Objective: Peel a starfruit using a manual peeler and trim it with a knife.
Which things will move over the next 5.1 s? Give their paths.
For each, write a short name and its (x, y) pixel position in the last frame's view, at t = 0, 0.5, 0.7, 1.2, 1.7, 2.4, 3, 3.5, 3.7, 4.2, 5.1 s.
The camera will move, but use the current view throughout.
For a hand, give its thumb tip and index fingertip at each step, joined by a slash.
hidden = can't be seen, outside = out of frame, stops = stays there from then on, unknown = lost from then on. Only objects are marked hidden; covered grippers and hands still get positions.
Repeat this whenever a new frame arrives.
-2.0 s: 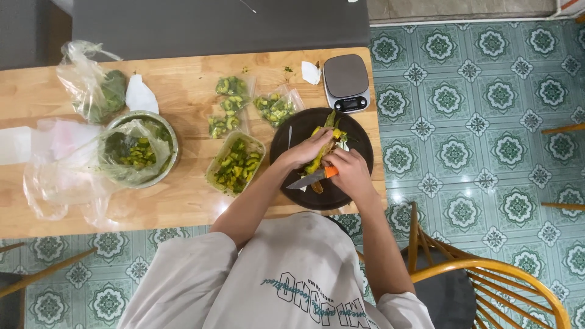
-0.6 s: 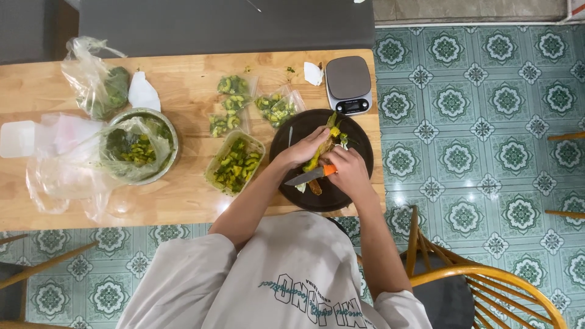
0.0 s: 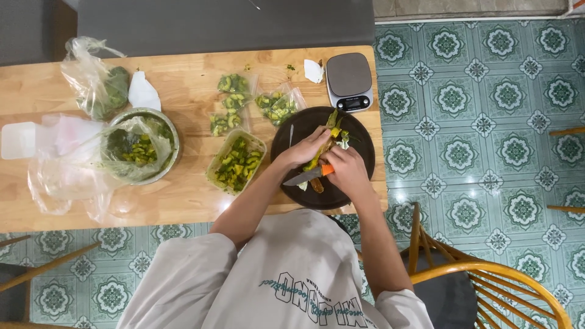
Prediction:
orange-handled knife: (314, 173) (313, 174) (313, 174) (315, 172) (317, 168) (317, 168) (318, 168) (322, 170) (324, 170) (327, 170) (338, 166)
peeled yellow-green fruit half: (319, 151) (319, 152) (318, 152) (319, 151) (320, 150) (321, 148) (324, 149) (325, 151) (327, 152) (331, 153) (337, 150)
left hand: (328, 131)/(333, 129) (328, 132)/(329, 128) (328, 132)/(330, 128) (326, 130)/(327, 127) (327, 129)/(333, 127) (326, 134)/(333, 127) (330, 136)/(338, 131) (330, 137)/(331, 126) (331, 137)/(337, 126) (332, 137)/(341, 125) (338, 136)/(342, 122)
right hand: (330, 169)/(324, 160) (328, 168)/(326, 161) (327, 168)/(325, 161) (330, 169)/(328, 159) (331, 166)/(328, 155) (328, 170)/(328, 157) (326, 169)/(331, 160) (334, 169)/(334, 160) (336, 169)/(337, 160) (340, 166)/(340, 160) (348, 164)/(345, 155)

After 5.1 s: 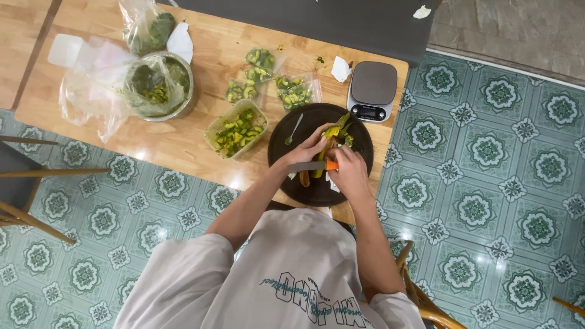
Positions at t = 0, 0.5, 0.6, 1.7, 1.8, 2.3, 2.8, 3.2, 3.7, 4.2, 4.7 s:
orange-handled knife: (321, 165) (324, 165) (330, 161) (339, 153) (337, 154) (336, 159) stops
peeled yellow-green fruit half: (324, 150) (326, 150) (327, 149) (336, 162) (336, 163) (335, 162) (333, 163) (336, 163) (333, 156) (336, 164) (336, 165)
left hand: (327, 136)/(337, 125) (327, 134)/(337, 123) (324, 134)/(335, 123) (335, 152)/(338, 132) (332, 149)/(335, 133) (330, 149)/(335, 135) (328, 149)/(332, 136) (330, 150)/(333, 139) (323, 141)/(332, 131) (328, 146)/(337, 135) (329, 149)/(334, 136)
right hand: (332, 166)/(330, 157) (336, 165)/(333, 157) (336, 158)/(338, 147) (344, 146)/(348, 143) (346, 150)/(347, 144) (344, 150)/(345, 147) (339, 150)/(342, 148) (345, 155)/(346, 147) (344, 153)/(346, 145) (342, 150)/(345, 143) (341, 148)/(344, 146)

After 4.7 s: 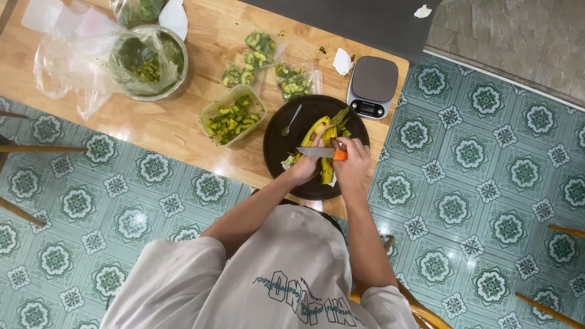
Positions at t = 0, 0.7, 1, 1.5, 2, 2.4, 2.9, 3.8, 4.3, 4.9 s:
orange-handled knife: (328, 153) (319, 136) (315, 126) (334, 139) (314, 136) (297, 120) (291, 115) stops
peeled yellow-green fruit half: (327, 158) (321, 145) (306, 131) (292, 121) (293, 122) (289, 125) stops
left hand: (322, 142)/(328, 129) (320, 133)/(325, 117) (299, 113)/(311, 104) (285, 95)/(308, 110) (287, 98)/(307, 109) (289, 105)/(304, 108) (290, 111)/(304, 111) (291, 114)/(298, 114) stops
right hand: (335, 143)/(338, 140) (328, 138)/(331, 128) (319, 131)/(320, 122) (318, 147)/(323, 139) (305, 125)/(308, 126) (287, 116)/(291, 115) (287, 117)/(292, 117) (288, 123)/(290, 120) (290, 124)/(292, 121) (289, 120)/(292, 119)

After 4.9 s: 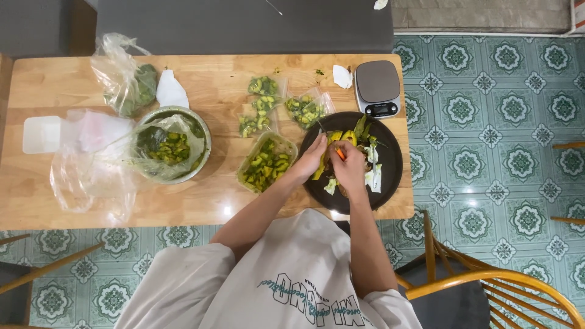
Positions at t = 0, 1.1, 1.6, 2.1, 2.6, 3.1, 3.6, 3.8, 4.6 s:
orange-handled knife: (333, 145) (331, 145) (332, 146) (333, 147) (333, 149) (331, 148) (324, 154) (325, 154) (322, 157)
left hand: (323, 137)/(327, 133) (322, 139)/(327, 132) (320, 137)/(331, 133) (317, 135)/(335, 141) (321, 139)/(335, 143) (322, 144)/(335, 144) (321, 140)/(335, 149) stops

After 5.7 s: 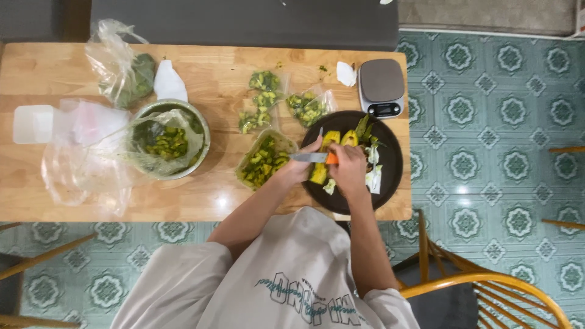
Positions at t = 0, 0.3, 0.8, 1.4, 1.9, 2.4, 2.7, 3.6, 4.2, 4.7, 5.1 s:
orange-handled knife: (320, 158) (321, 161) (335, 157) (335, 145) (337, 146) (334, 145) (334, 145) (332, 147) stops
left hand: (318, 136)/(333, 146) (318, 134)/(335, 142) (317, 131)/(333, 139) (321, 137)/(330, 133) (324, 139)/(329, 133) (326, 141)/(334, 134) (324, 140)/(334, 135) (326, 142)/(335, 136) (326, 143)/(332, 136) (324, 142)/(325, 135) (322, 142)/(325, 137)
right hand: (333, 158)/(331, 147) (333, 161)/(332, 149) (334, 161)/(342, 154) (327, 150)/(329, 147) stops

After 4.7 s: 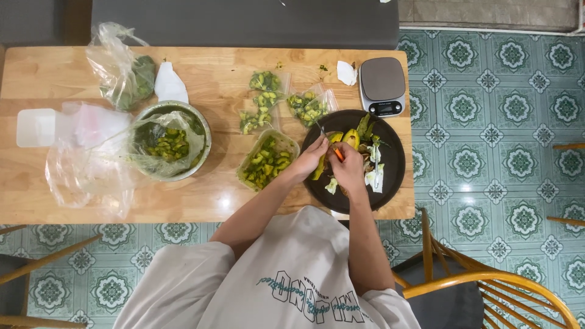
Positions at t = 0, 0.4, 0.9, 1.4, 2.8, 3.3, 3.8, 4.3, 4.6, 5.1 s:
orange-handled knife: (332, 144) (331, 145) (330, 146) (332, 147) (347, 154) (360, 141) (358, 147) (353, 151) stops
peeled yellow-green fruit half: (324, 155) (324, 155) (323, 155) (324, 153) (340, 150) (355, 138) stops
left hand: (326, 140)/(327, 133) (324, 140)/(326, 135) (323, 139)/(333, 137) (321, 137)/(330, 131) (340, 121)/(359, 133) (351, 109)/(371, 119) (347, 106)/(368, 117) stops
right hand: (331, 152)/(333, 147) (332, 154)/(333, 148) (333, 154)/(334, 148) (329, 150)/(331, 147) (344, 159)/(350, 151) (359, 147)/(366, 139) (368, 149)/(368, 142) stops

